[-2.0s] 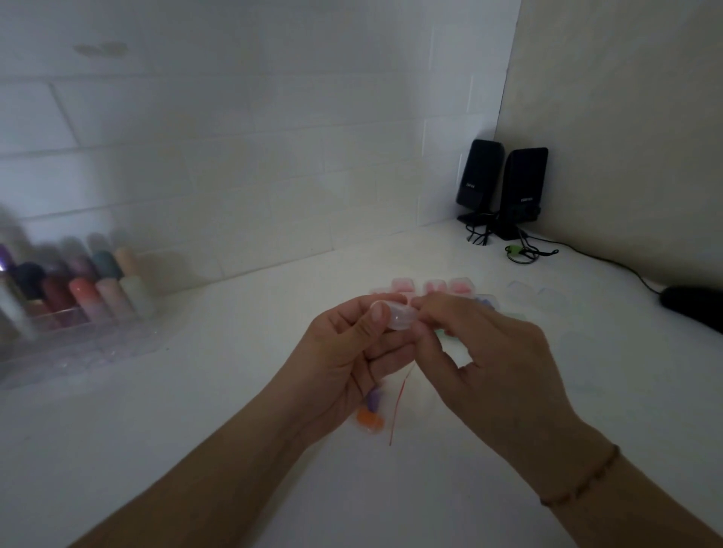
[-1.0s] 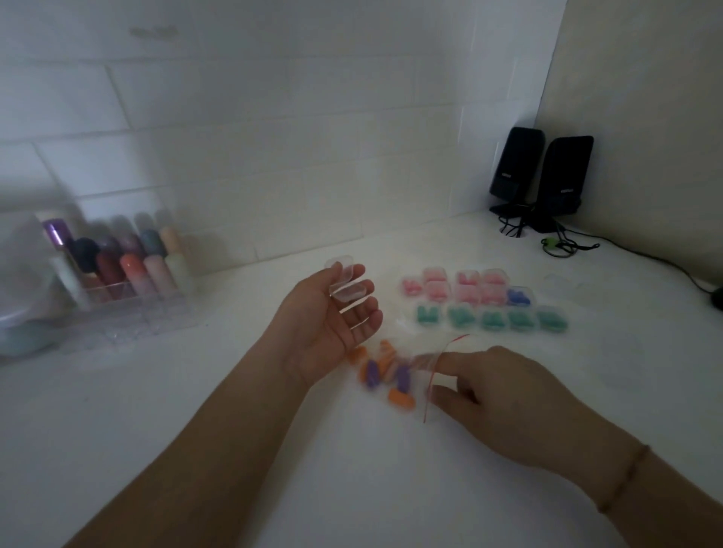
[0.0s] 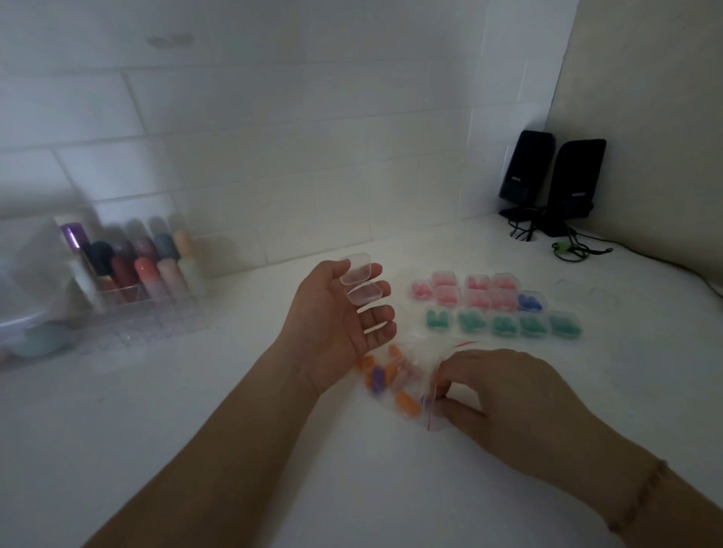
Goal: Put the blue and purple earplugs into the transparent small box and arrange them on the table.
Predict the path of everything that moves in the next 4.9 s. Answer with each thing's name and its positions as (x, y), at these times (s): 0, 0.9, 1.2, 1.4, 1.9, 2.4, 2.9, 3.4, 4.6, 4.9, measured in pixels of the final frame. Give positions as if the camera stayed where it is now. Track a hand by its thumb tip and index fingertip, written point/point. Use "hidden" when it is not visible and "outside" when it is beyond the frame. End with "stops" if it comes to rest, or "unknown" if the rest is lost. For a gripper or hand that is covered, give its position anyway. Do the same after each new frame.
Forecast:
small transparent box: (361, 282) (426, 301) (383, 283) (356, 279) (349, 289) (355, 291) (392, 293) (427, 313) (466, 322) (501, 298)
purple earplug: (427, 400) (419, 310) (384, 300) (354, 293) (348, 304) (354, 306) (387, 306) (419, 324) (451, 325) (482, 301)
purple earplug: (378, 379) (378, 379) (378, 379) (378, 379) (378, 379) (399, 382) (483, 286) (438, 318) (465, 324) (503, 302)
clear zip bag with red strip: (411, 382) (418, 393) (418, 393) (418, 393) (397, 375) (403, 371) (455, 407) stops
left hand: (359, 266)/(384, 273) (391, 257)/(470, 296) (345, 239)/(411, 273) (321, 240)/(380, 268) (319, 258)/(373, 277) (325, 258)/(379, 279) (373, 255)/(417, 282) (405, 264)/(457, 295) (473, 337)/(475, 292) (513, 313)/(493, 272)
right hand: (433, 403)/(437, 400) (417, 320)/(417, 318) (491, 302)/(497, 315) (460, 376)/(456, 385) (410, 381)/(393, 372) (405, 392)/(400, 370) (491, 292)/(486, 276) (438, 334)/(441, 317) (461, 316)/(458, 303) (535, 267)/(536, 276)

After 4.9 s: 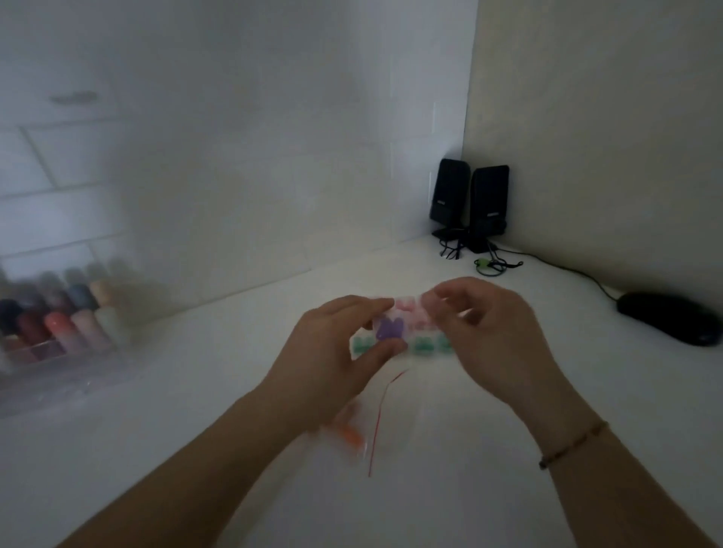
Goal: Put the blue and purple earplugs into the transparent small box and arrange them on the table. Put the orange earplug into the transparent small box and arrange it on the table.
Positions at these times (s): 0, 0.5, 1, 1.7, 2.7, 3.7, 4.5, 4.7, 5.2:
small transparent box: (390, 325) (481, 310) (476, 320) stops
small transparent box: hidden hidden hidden (378, 353) (379, 333) (374, 339) (299, 333) (303, 334) (357, 353)
purple earplug: (383, 328) (437, 325) (472, 322) stops
purple earplug: (396, 328) (448, 325) (480, 323) stops
orange earplug: (351, 436) (351, 436) (351, 436) (351, 436) (351, 436) (351, 436) (360, 435) (369, 414) (387, 351)
clear zip bag with red strip: (357, 427) (357, 427) (357, 427) (357, 427) (357, 427) (357, 427) (346, 422) (345, 413) (360, 443)
left hand: (406, 337)/(393, 299) (495, 308)/(478, 293) (485, 282)/(472, 277) (371, 325)/(406, 357) (362, 326)/(404, 330) (376, 348)/(390, 332) (307, 322)/(319, 317) (307, 320)/(326, 318) (353, 337)/(383, 348)
right hand: (423, 293)/(429, 300) (608, 261)/(603, 264) (528, 339)/(534, 326) (374, 357)/(368, 312) (387, 345)/(380, 305) (394, 336)/(392, 341) (348, 452)/(357, 433) (359, 414)/(373, 425) (382, 355)/(384, 349)

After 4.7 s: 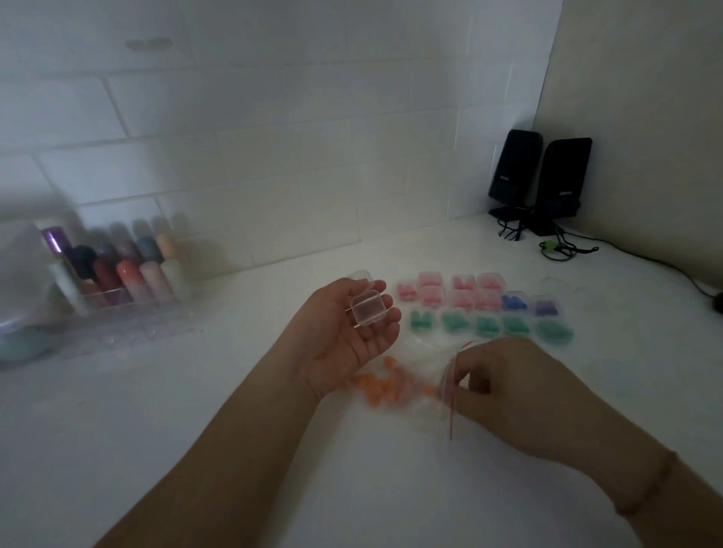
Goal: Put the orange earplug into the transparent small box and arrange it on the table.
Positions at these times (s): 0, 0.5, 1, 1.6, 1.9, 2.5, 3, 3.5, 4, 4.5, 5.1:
small transparent box: (366, 302) (426, 326) (431, 320) (366, 301) (372, 308) (373, 310) (427, 327) (435, 336) (440, 338) (590, 268) (591, 337)
orange earplug: (432, 391) (458, 328) (428, 336) (364, 311) (370, 318) (372, 320) (420, 340) (427, 349) (432, 340) (584, 268) (585, 336)
orange earplug: hidden hidden hidden (394, 392) (384, 392) (440, 389) (458, 324) (439, 346) (445, 340) (594, 269) (597, 338)
clear zip bag with red strip: (413, 386) (434, 418) (434, 418) (434, 418) (402, 389) (409, 385) (427, 415) stops
left hand: (373, 288)/(390, 288) (426, 308)/(451, 324) (432, 311)/(464, 331) (366, 278)/(387, 294) (372, 285)/(394, 301) (374, 286)/(396, 303) (420, 300)/(456, 326) (429, 297)/(464, 332) (451, 354)/(449, 299) (449, 325)/(449, 299) (500, 416)/(502, 351)
right hand: (428, 389)/(441, 401) (460, 329)/(463, 323) (414, 342)/(428, 336) (456, 403)/(436, 400) (400, 402)/(382, 362) (429, 404)/(434, 378) (454, 340)/(446, 318) (443, 351)/(428, 341) (450, 324)/(441, 317) (585, 255)/(599, 247) (591, 312)/(617, 323)

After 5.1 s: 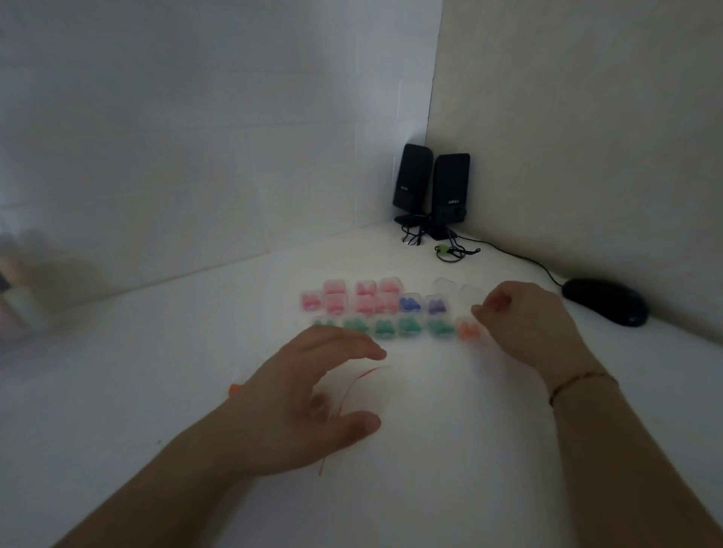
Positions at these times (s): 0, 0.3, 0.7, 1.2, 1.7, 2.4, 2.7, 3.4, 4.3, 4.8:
small transparent box: hidden hidden (364, 329) (325, 323) (327, 317) (327, 313) (318, 313) (337, 324) (290, 305) (320, 302)
pinkish-brown earplug: (297, 428) (297, 428) (297, 428) (297, 428) (297, 428) (297, 428) (297, 428) (297, 428) (329, 364) (347, 327)
clear zip bag with red strip: (339, 412) (348, 420) (316, 442) (316, 442) (316, 442) (316, 442) (316, 442) (316, 442) (289, 427) (264, 428)
left hand: (379, 415)/(383, 353) (391, 465)/(404, 356) (341, 313)/(362, 332) (316, 301)/(357, 302) (299, 288)/(358, 303) (305, 305)/(342, 298) (312, 317)/(332, 297) (344, 359)/(341, 317) (291, 302)/(294, 308) (300, 300)/(320, 295)
right hand: (468, 307)/(487, 315) (486, 382)/(479, 344) (365, 347)/(370, 317) (339, 323)/(334, 320) (334, 324)/(332, 295) (339, 325)/(338, 294) (342, 322)/(335, 303) (348, 294)/(343, 297) (294, 410)/(307, 387) (361, 354)/(372, 333)

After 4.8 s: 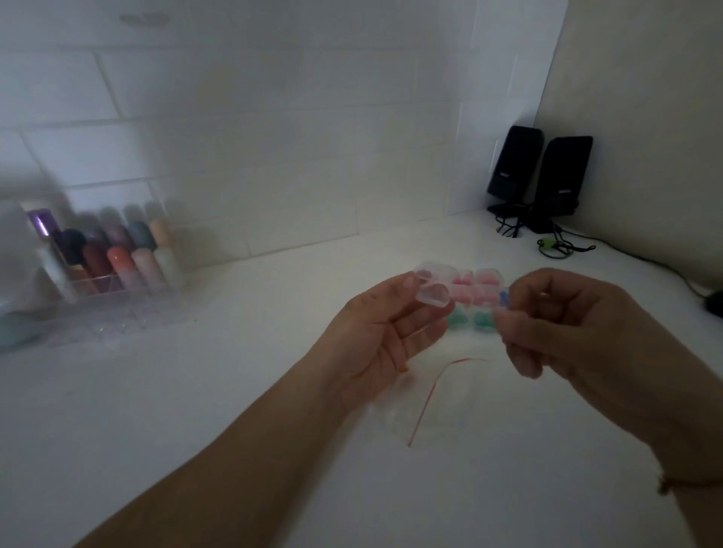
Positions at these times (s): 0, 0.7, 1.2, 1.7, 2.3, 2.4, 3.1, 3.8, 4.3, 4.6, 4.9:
small transparent box: (435, 286) (458, 299) (386, 278) (392, 288) (445, 313) (449, 314) (441, 325) (575, 266) (573, 308) stops
pinkish-brown earplug: (500, 313) (446, 318) (386, 291) (393, 299) (434, 326) (435, 328) (432, 326) (568, 266) (568, 297) (568, 311) (568, 311)
pinkish-brown earplug: (431, 405) (431, 405) (431, 405) (411, 375) (469, 304) (465, 313) (446, 327) (580, 267) (579, 299) (578, 312) (578, 312)
clear zip bag with red strip: (413, 398) (413, 398) (413, 398) (405, 383) (430, 409) stops
left hand: (417, 281)/(434, 279) (444, 314)/(471, 316) (390, 284)/(398, 284) (395, 292)/(404, 290) (431, 307)/(455, 315) (433, 309)/(456, 317) (440, 318)/(450, 307) (486, 347)/(473, 306) (481, 394)/(510, 370) (507, 392)/(512, 361) (500, 359)/(495, 339)
right hand: (508, 343)/(504, 324) (437, 320)/(440, 310) (448, 414)/(430, 412) (419, 376)/(421, 395) (464, 311)/(475, 311) (458, 322)/(459, 314) (492, 287)/(487, 303) (573, 253)/(585, 241) (581, 302)/(593, 309) (616, 299)/(612, 282) (597, 322)/(572, 282)

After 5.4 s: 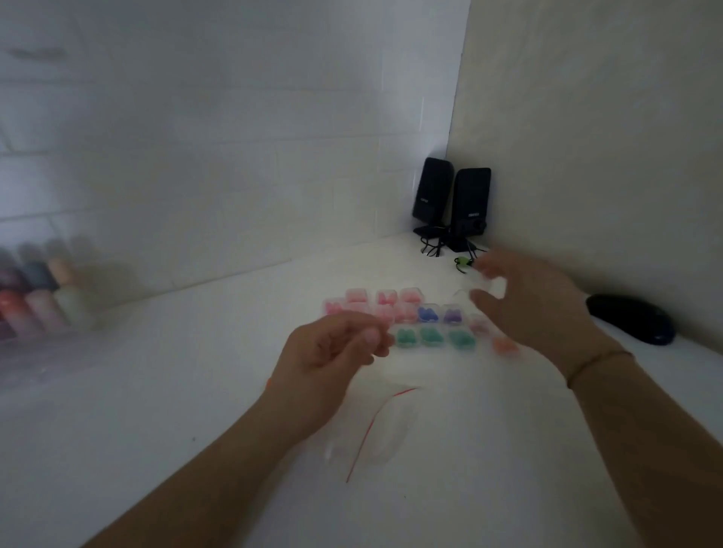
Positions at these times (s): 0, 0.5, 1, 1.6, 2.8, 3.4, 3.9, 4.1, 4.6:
small transparent box: (487, 284) (355, 320) (355, 323) (363, 328) (346, 328) (359, 329) (296, 316) (290, 328) (293, 330)
clear zip bag with red strip: (352, 432) (352, 432) (352, 432) (352, 432) (352, 432) (352, 432) (352, 432) (341, 414) (336, 405)
left hand: (380, 331)/(386, 334) (332, 298)/(375, 303) (335, 308)/(365, 319) (369, 324)/(367, 311) (358, 335)/(355, 323) (388, 367)/(375, 313) (309, 320)/(307, 299) (299, 314)/(302, 311) (296, 315)/(305, 311)
right hand: (472, 287)/(474, 266) (371, 330)/(363, 311) (375, 322)/(370, 318) (363, 331)/(359, 302) (372, 328)/(375, 336) (376, 315)/(380, 317) (398, 477)/(394, 458) (387, 437)/(361, 414) (339, 414)/(309, 393)

